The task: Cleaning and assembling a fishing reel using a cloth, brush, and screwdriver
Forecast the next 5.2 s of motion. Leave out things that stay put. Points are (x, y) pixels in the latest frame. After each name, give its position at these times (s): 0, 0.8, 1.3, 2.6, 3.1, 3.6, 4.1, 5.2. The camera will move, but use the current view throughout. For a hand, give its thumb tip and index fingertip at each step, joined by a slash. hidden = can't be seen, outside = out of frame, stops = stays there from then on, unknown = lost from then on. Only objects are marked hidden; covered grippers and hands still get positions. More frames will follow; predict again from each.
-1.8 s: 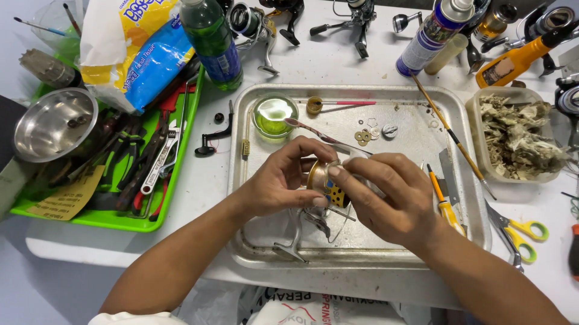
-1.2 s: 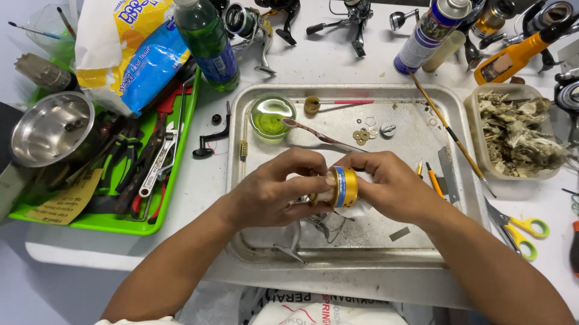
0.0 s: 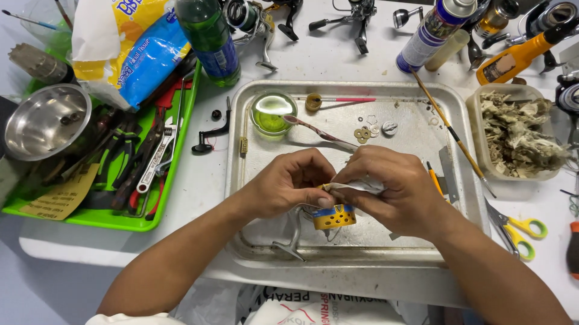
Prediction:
gold fishing reel spool: (332, 210) (332, 181) (323, 176) (327, 164) (324, 172) (323, 176) (311, 151) (323, 166)
stained white cloth: (355, 189) (360, 177) (379, 165) (361, 170) (357, 179) (376, 170) (387, 169) (390, 235)
left hand: (330, 203)/(334, 183) (336, 205)/(341, 163) (312, 195)/(317, 157) (333, 184)/(326, 146) (329, 194)/(349, 152) (327, 192)/(333, 152) (324, 171)/(316, 135) (330, 187)/(325, 148)
right hand: (333, 194)/(339, 183) (343, 173)/(347, 160) (361, 162)/(360, 152) (349, 164)/(351, 157) (343, 175)/(346, 170) (360, 166)/(357, 163) (367, 168)/(361, 157) (338, 207)/(340, 142)

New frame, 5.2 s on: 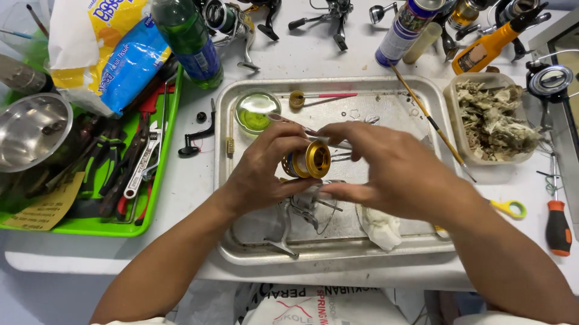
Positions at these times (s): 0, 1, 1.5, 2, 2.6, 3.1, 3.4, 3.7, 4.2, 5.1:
gold fishing reel spool: (308, 160) (410, 74) (315, 10) (280, 47) (286, 53) stops
silver fishing reel body: (303, 209) (303, 209) (303, 209) (303, 209) (303, 209) (303, 209) (303, 209) (303, 209) (297, 195) (283, 147)
left hand: (317, 180)/(308, 142) (282, 138)/(280, 144) (292, 144)/(293, 132) (285, 126)/(286, 118) (238, 94)/(243, 104) (232, 87)/(238, 97) (233, 88)/(232, 99) (260, 110)/(255, 119) (293, 215)/(324, 170) (303, 163)/(287, 106)
right hand: (324, 199)/(322, 136) (408, 74)/(429, 63) (313, 22)/outside (275, 53)/(289, 34) (382, 123)/(391, 92) (423, 139)/(424, 112) (415, 136)/(415, 124) (413, 158)/(412, 150) (393, 188)/(402, 182) (360, 226)/(359, 220)

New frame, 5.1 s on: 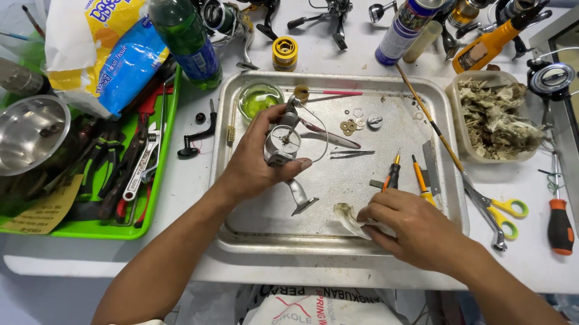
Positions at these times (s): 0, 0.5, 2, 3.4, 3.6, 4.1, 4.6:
silver fishing reel body: (285, 149) (281, 148) (299, 160) (312, 158) (308, 151) (310, 156) (311, 161)
left hand: (304, 164)/(287, 107) (311, 167)/(268, 105) (311, 194)/(292, 115) (310, 191)/(313, 122) (312, 186)/(302, 116) (311, 193)/(306, 120) (310, 200)/(311, 128)
right hand: (362, 227)/(360, 221) (311, 204)/(315, 183) (358, 171)/(340, 158) (373, 137)/(362, 133) (366, 178)/(373, 161) (373, 151)/(371, 138) (373, 147)/(373, 137)

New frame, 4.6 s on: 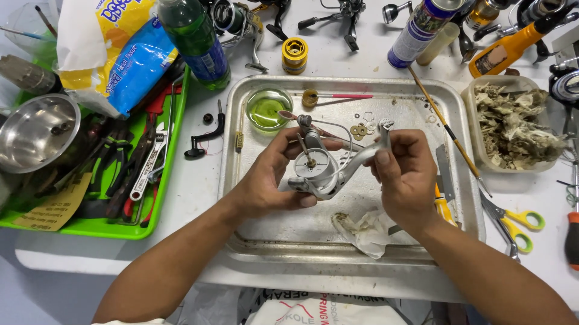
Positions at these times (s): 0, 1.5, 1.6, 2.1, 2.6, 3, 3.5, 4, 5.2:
silver fishing reel body: (318, 168) (300, 154) (300, 153) (300, 156) (303, 159) (327, 169) (321, 171) (319, 171) (304, 171)
black and orange screwdriver: (402, 177) (402, 177) (402, 177) (402, 177) (436, 174) hidden (358, 142) hidden (395, 168)
left hand: (315, 208)/(319, 134) (301, 173)/(302, 125) (301, 170)/(299, 126) (300, 167)/(303, 131) (303, 168)/(304, 133) (331, 178)/(328, 149) (308, 174)/(323, 143) (316, 181)/(334, 141) (282, 137)/(321, 136)
right hand: (383, 153)/(383, 143) (353, 149)/(354, 139) (359, 150)/(358, 146) (426, 166)/(424, 154) (431, 184)/(433, 160) (432, 157)/(438, 123) (389, 171)/(395, 147) (420, 167)/(426, 146) (375, 172)/(386, 152)

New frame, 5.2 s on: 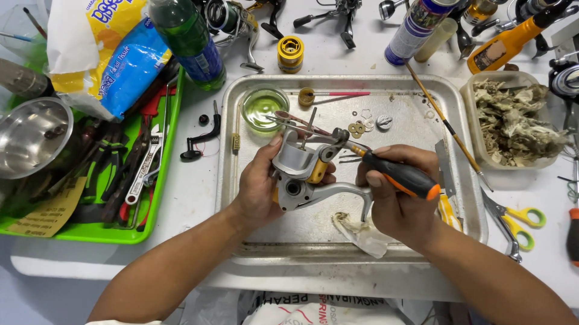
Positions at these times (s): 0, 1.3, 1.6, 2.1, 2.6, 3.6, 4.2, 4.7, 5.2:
black and orange screwdriver: (394, 172) (385, 198) (382, 196) (384, 192) (350, 206) (343, 203) (385, 185) (379, 197) (384, 166)
left hand: (278, 137)/(318, 136) (319, 185)/(307, 133) (315, 183)/(307, 138) (322, 180)/(303, 139) (320, 173)/(305, 144) (315, 164)/(304, 147) (319, 173)/(305, 140) (322, 177)/(300, 139) (320, 177)/(308, 145)
right hand: (374, 172)/(385, 152) (360, 197)/(367, 177) (357, 195)/(364, 175) (356, 190)/(364, 172) (335, 194)/(340, 183) (327, 185)/(328, 186) (360, 182)/(362, 167) (348, 190)/(354, 173) (360, 172)/(358, 158)

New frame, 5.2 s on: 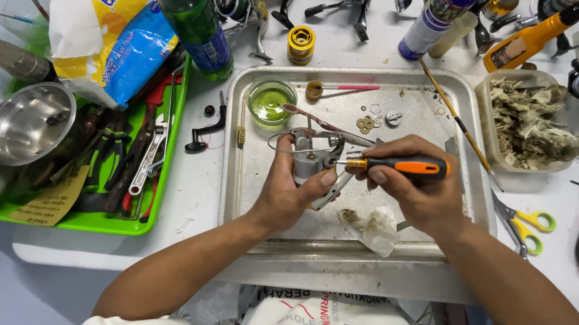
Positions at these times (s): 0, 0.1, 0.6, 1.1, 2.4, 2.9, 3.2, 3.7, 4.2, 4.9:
silver fishing reel body: (314, 168) (311, 164) (308, 163) (309, 162) (315, 171) (321, 176) (326, 180) (325, 174) (332, 184) (335, 180)
black and orange screwdriver: (398, 166) (398, 180) (399, 193) (395, 193) (394, 203) (412, 197) (418, 179) (406, 210) (422, 209) (430, 161)
left hand: (331, 175)/(318, 140) (333, 175)/(307, 135) (333, 178)/(297, 128) (332, 175)/(298, 131) (330, 179)/(320, 139) (341, 192)/(321, 138) (344, 201)/(331, 147) (326, 183)/(335, 128) (325, 184)/(344, 146) (336, 185)/(339, 148)
right hand: (372, 171)/(370, 156) (366, 177)/(372, 161) (363, 188)/(369, 170) (360, 185)/(367, 169) (359, 198)/(370, 179) (377, 205)/(378, 188) (393, 195)/(388, 185) (375, 211)/(374, 189) (405, 206)/(404, 185) (415, 158)/(407, 151)

